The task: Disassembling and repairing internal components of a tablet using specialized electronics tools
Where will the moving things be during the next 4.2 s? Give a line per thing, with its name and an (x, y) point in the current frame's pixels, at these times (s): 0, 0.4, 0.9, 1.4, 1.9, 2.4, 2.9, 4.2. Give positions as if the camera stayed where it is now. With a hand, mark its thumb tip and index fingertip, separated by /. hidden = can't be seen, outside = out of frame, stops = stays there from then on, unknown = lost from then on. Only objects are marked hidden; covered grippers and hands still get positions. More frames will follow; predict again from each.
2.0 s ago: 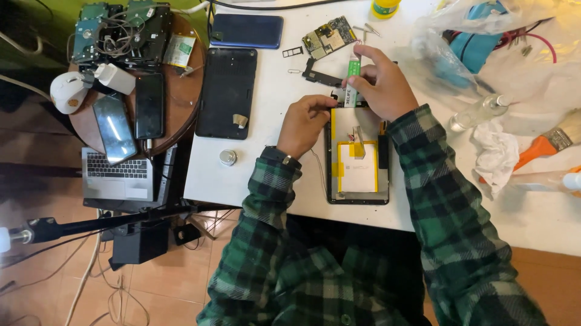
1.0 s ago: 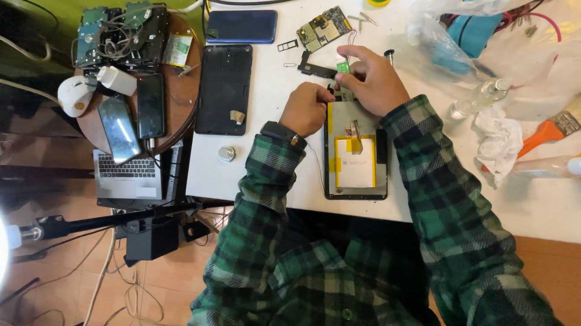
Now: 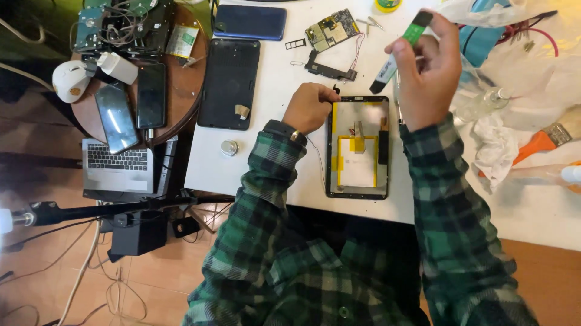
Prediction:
green-handled metal pry tool: (401, 51) (347, 119) (338, 124) (317, 122) (304, 127) (339, 139) (321, 116) (307, 112)
left hand: (330, 104)/(339, 105) (330, 109)/(338, 102) (332, 112)/(339, 104) (324, 114)/(335, 116) (329, 112)/(328, 111) (334, 111)/(341, 104) (329, 113)/(339, 105) (325, 113)/(323, 117)
right hand: (400, 42)/(419, 17) (352, 117)/(351, 87) (345, 123)/(346, 91) (318, 125)/(310, 89) (306, 136)/(289, 104) (343, 143)/(344, 115) (320, 120)/(312, 98) (306, 116)/(298, 88)

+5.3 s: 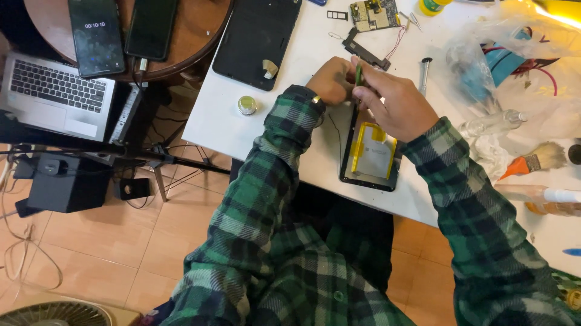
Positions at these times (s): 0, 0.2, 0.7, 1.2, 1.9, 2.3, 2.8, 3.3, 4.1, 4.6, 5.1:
opened tablet with yellow-taped battery: (374, 139) (375, 140) (375, 139) (377, 136) (396, 115) (418, 145) (419, 158) (418, 160) stops
green-handled metal pry tool: (358, 81) (355, 83) (342, 97) (352, 97) (353, 133) (395, 184) (395, 213) (404, 211) (400, 218) (417, 224) (410, 223)
left hand: (359, 90)/(365, 95) (351, 93)/(357, 95) (358, 97)/(364, 92) (360, 92)/(370, 87) (346, 95)/(352, 81) (367, 152)/(363, 133) (365, 179)/(367, 154) (360, 179)/(363, 159) (361, 176)/(368, 159) (361, 177)/(367, 157) (374, 185)/(371, 163)
right hand: (361, 91)/(351, 56) (357, 92)/(347, 81) (346, 114)/(346, 85) (355, 114)/(357, 101) (360, 131)/(357, 116) (390, 175)/(397, 166) (388, 205)/(399, 188) (398, 204)/(404, 188) (390, 215)/(404, 196) (409, 218)/(419, 203) (400, 223)/(415, 204)

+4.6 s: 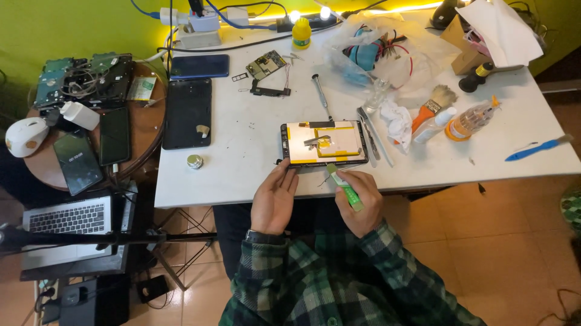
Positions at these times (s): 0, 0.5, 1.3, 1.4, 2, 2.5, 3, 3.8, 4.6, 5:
opened tablet with yellow-taped battery: (324, 143) (324, 143) (319, 136) (318, 136) (320, 135) (322, 137) (322, 137) (323, 137) (314, 131) (312, 131)
green-handled metal pry tool: (346, 188) (342, 190) (334, 166) (333, 166) (331, 166) (325, 169) (333, 174) (337, 173) (331, 171) (334, 165)
left hand: (282, 172)/(286, 157) (298, 174)/(291, 160) (294, 157)/(284, 149) stops
right hand: (338, 186)/(339, 172) (334, 194)/(339, 174) (329, 168)/(331, 155) (329, 167)/(331, 156) (327, 166)/(332, 157) (325, 167)/(326, 161) (335, 171)/(332, 163) (329, 160)/(324, 165) (323, 155)/(319, 159) (325, 152)/(320, 158)

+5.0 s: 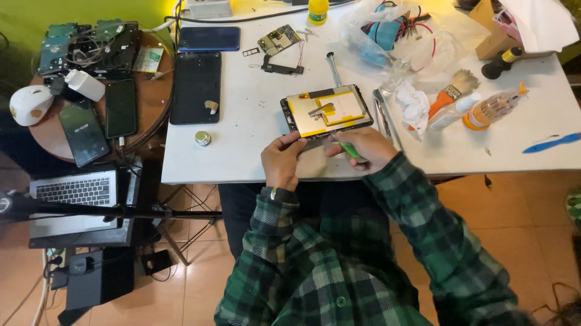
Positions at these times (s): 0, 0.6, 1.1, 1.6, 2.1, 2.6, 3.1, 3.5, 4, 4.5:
green-handled metal pry tool: (348, 149) (366, 139) (362, 139) (359, 136) (353, 139) (347, 141) (344, 145) (346, 148) (369, 156) (378, 152)
left hand: (309, 141)/(302, 133) (305, 137)/(293, 130) (303, 136)/(292, 130) (303, 137)/(291, 131) (303, 139)/(291, 132) (304, 138)/(291, 131) (301, 136)/(292, 130) stops
right hand: (340, 134)/(333, 141) (356, 136)/(350, 127) (351, 138)/(345, 127) (349, 135)/(345, 132) (343, 131)/(358, 131) (344, 142)/(348, 136) (337, 145)/(346, 141) (337, 147)/(347, 144) (360, 151)/(361, 145) (368, 145)/(366, 140)

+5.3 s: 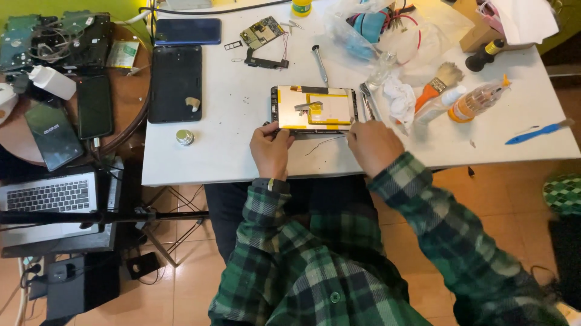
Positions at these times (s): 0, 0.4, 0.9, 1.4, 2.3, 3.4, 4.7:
opened tablet with yellow-taped battery: (314, 110) (314, 108) (313, 107) (314, 106) (313, 105) (320, 94) (351, 109)
green-handled metal pry tool: (352, 142) (345, 140) (350, 149) (340, 146) (368, 149) (342, 125) (384, 133)
left hand: (286, 130)/(276, 126) (286, 130)/(277, 126) (286, 128)/(277, 125) (284, 126)/(277, 122) (278, 119)/(272, 114) (305, 114)/(299, 97) (344, 135)/(342, 121)
right hand: (347, 137)/(352, 145) (340, 152)/(345, 140) (349, 152)/(349, 136) (337, 162)/(340, 144) (358, 144)/(360, 134) (325, 122)/(333, 112) (363, 146)/(396, 92)

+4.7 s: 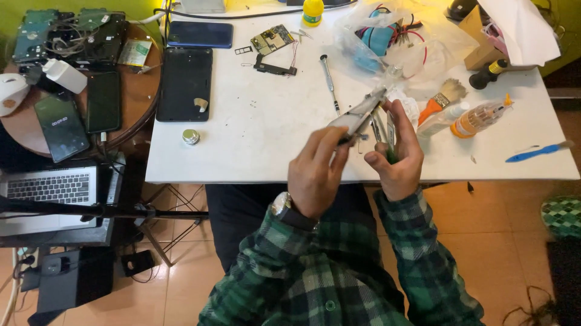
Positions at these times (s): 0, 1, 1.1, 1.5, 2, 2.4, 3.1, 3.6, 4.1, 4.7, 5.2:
opened tablet with yellow-taped battery: (357, 118) (306, 119) (309, 121) (307, 120) (312, 114) (313, 112) (285, 119) (293, 112) stops
green-handled metal pry tool: (387, 143) (373, 131) (377, 131) (365, 140) (353, 143) (344, 150) (359, 148) (405, 131) (434, 133) (418, 131) (403, 126)
left hand: (348, 143)/(348, 129) (255, 121)/(245, 98) (258, 122)/(252, 100) (258, 122)/(255, 99) (275, 118)/(276, 94) (289, 127)/(293, 87) (246, 120)/(281, 94) (293, 126)/(271, 86) (289, 127)/(270, 84) (298, 131)/(282, 91) (299, 134)/(286, 96)
right hand: (367, 154)/(400, 104) (359, 137)/(362, 116) (364, 136)/(365, 116) (353, 136)/(366, 114) (318, 163)/(349, 114) (324, 165)/(341, 114) (361, 153)/(363, 142) (391, 138)/(399, 111) (422, 132)/(415, 118) (400, 133)/(388, 119) (378, 129)/(371, 124)

